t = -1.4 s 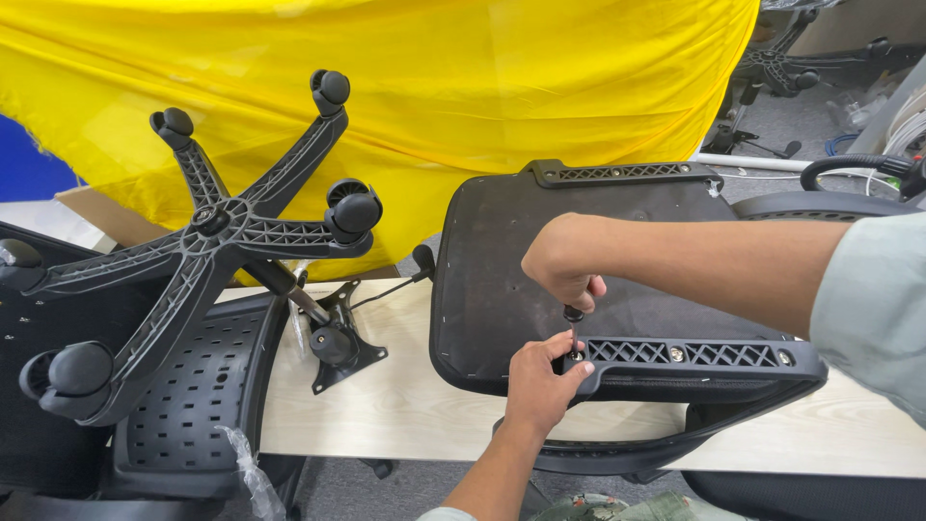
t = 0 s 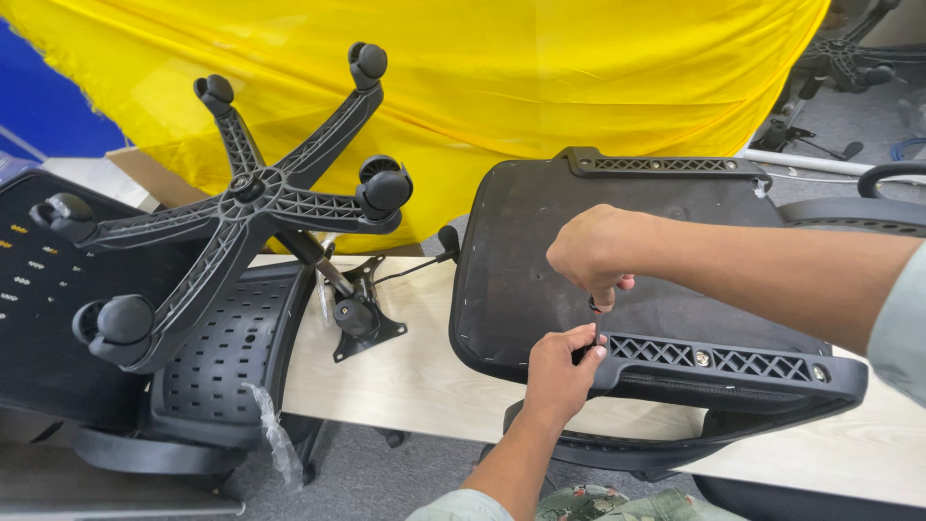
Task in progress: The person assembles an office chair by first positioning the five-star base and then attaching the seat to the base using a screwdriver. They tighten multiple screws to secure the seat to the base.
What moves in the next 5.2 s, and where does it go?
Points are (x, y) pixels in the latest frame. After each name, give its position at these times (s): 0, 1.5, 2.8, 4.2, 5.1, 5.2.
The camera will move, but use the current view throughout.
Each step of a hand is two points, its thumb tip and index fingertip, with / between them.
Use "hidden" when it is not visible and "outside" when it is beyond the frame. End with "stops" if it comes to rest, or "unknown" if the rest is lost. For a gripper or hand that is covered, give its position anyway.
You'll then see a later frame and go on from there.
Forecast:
red and black screwdriver: (596, 305) (626, 299) (601, 306) (599, 298) (580, 300) (577, 302)
left hand: (603, 350)/(602, 337) (615, 354)/(609, 334) (600, 395)/(588, 324) (590, 392)/(591, 327) (587, 393)/(590, 334) (588, 394)/(591, 335)
right hand: (616, 301)/(616, 289) (621, 287)/(632, 288) (599, 294)/(622, 298) (613, 301)/(618, 299) (604, 300)/(594, 294) (600, 304)/(605, 298)

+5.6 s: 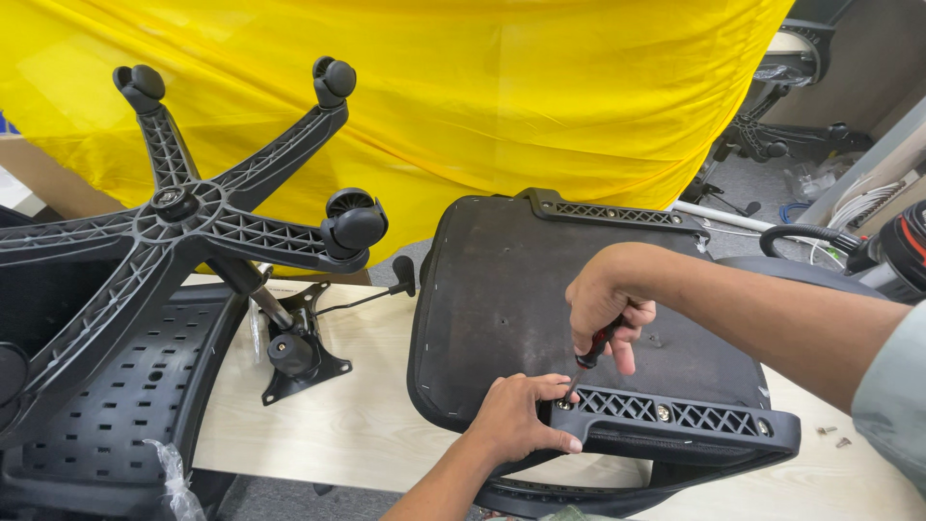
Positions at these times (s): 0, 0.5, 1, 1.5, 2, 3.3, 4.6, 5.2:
red and black screwdriver: (593, 347) (568, 367) (586, 355) (576, 366) (567, 388) (584, 344) stops
left hand: (576, 456)/(572, 403) (573, 454)/(565, 406) (575, 457)/(566, 406) (576, 454)/(566, 404) (569, 410)/(565, 402) stops
right hand: (588, 359)/(610, 353) (586, 361)/(595, 357) (586, 362)/(607, 362) (589, 362)/(606, 356) (586, 365)/(571, 356) (573, 333)/(592, 298) (562, 373)/(588, 299) (571, 375)/(591, 299)

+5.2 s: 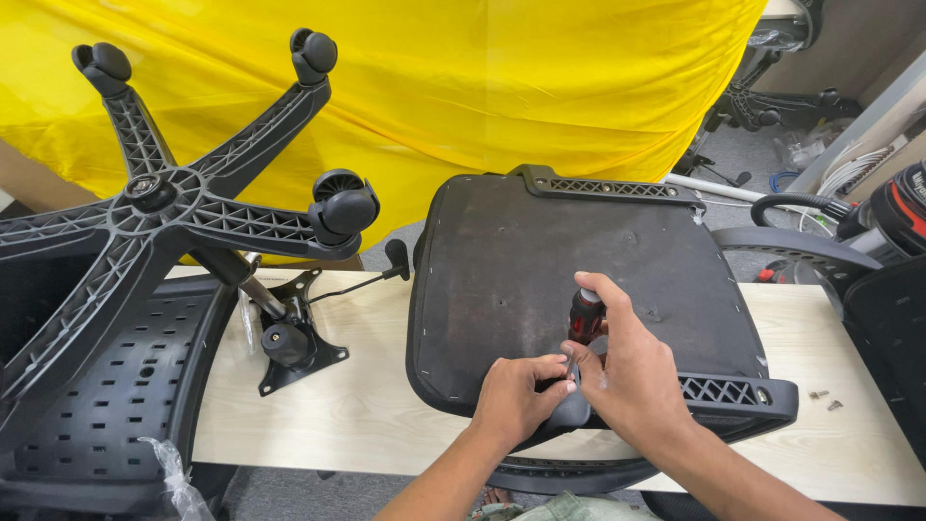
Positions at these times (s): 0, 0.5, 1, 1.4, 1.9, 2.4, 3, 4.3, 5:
red and black screwdriver: (583, 324) (572, 322) (589, 326) (593, 318) (600, 321) (597, 323) (598, 318) (609, 309) (616, 315)
right hand: (570, 352)/(588, 274) (560, 350)/(574, 326) (576, 354)/(581, 331) (562, 350)/(584, 333) (570, 353)/(596, 335) (571, 357)/(595, 339) (579, 354)/(584, 319) (579, 347)/(599, 318) (580, 346)/(604, 320)

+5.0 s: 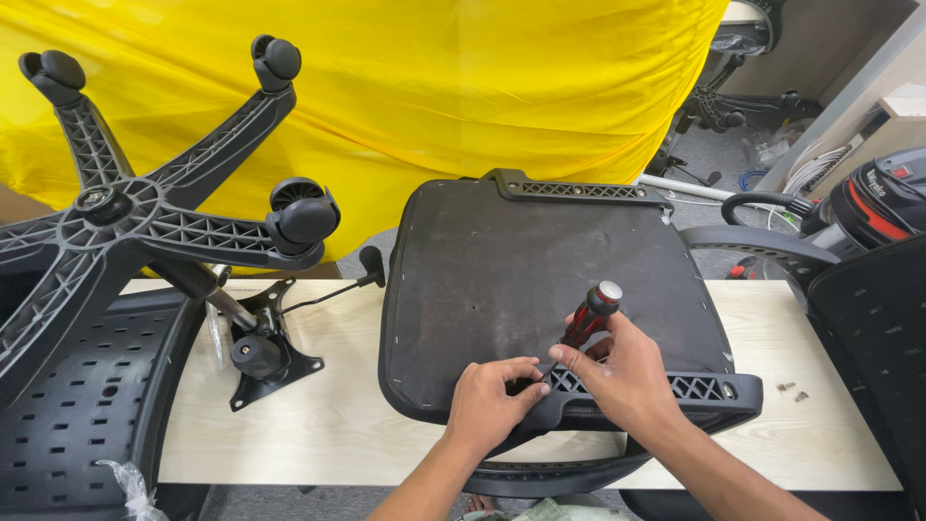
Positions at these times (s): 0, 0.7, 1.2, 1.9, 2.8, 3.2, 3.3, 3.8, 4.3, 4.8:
left hand: (546, 389)/(537, 382) (547, 398)/(536, 381) (552, 460)/(547, 368) (552, 448)/(544, 368) stops
right hand: (553, 353)/(577, 326) (558, 354)/(574, 320) (546, 356)/(565, 326) (552, 351)/(573, 324) (558, 348)/(580, 326) (556, 350)/(574, 325) (557, 351)/(572, 326) (553, 354)/(560, 321) (556, 354)/(571, 323) (562, 341)/(593, 297)

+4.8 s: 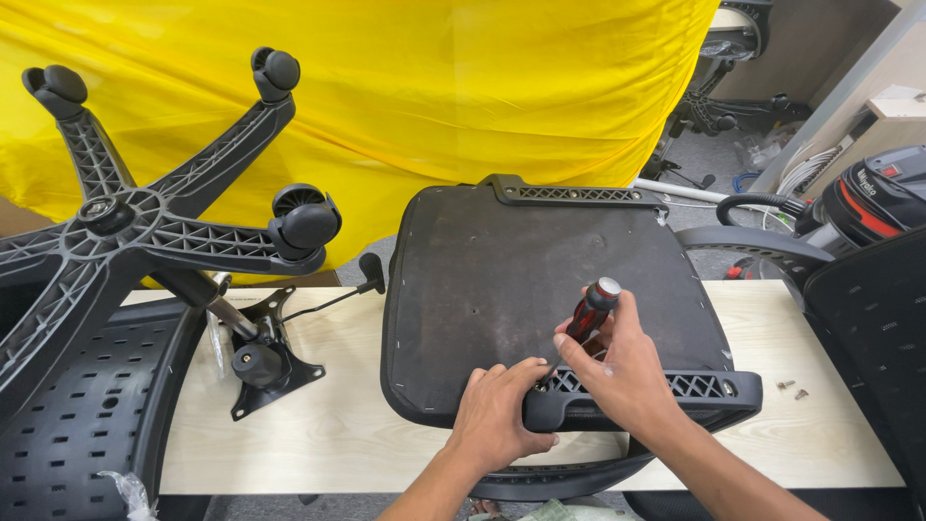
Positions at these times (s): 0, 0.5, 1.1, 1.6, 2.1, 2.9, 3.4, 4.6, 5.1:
red and black screwdriver: (589, 314) (578, 317) (568, 314) (574, 311) (584, 314) (601, 316) (582, 322) (603, 313) (580, 308)
left hand: (552, 449)/(544, 372) (555, 447)/(543, 373) (554, 449)/(537, 382) (554, 452)/(540, 385) (559, 452)/(543, 380) (556, 452)/(541, 379) (556, 449)/(537, 382) (557, 408)/(539, 369) (561, 411)/(541, 366)
right hand: (561, 341)/(591, 297) (556, 349)/(595, 269) (551, 347)/(558, 328) (564, 341)/(560, 335) (561, 346)/(568, 337) (588, 347)/(566, 329) (545, 340)/(545, 327) (579, 338)/(584, 311) (551, 341)/(562, 317)

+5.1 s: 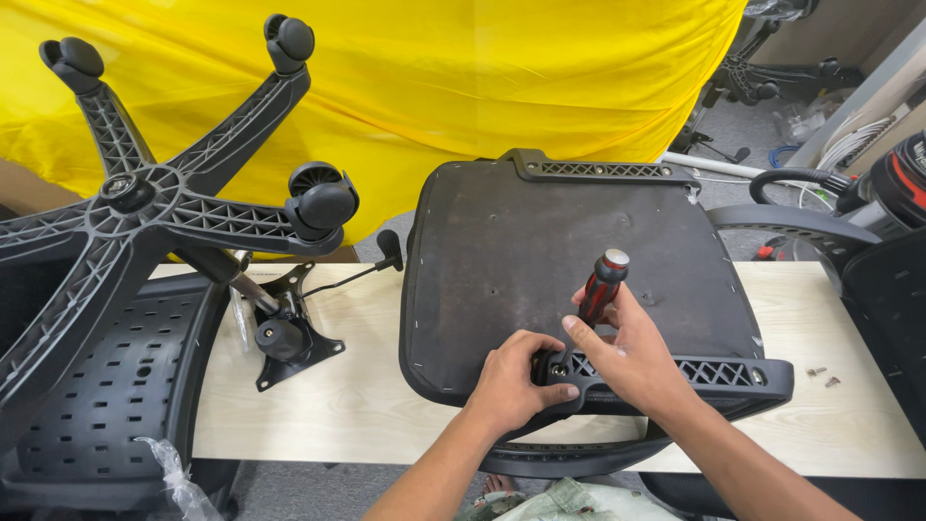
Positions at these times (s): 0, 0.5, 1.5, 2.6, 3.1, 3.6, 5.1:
red and black screwdriver: (599, 291) (580, 306) (592, 295) (598, 295) (598, 293) (599, 298) (587, 296)
left hand: (576, 395)/(557, 349) (570, 378)/(554, 355) (578, 376)/(564, 363) (593, 374)/(565, 362) (594, 374)/(565, 367) (597, 377)/(561, 360) (614, 393)/(564, 335)
right hand: (568, 324)/(580, 300) (571, 341)/(570, 296) (582, 327)/(578, 285) stops

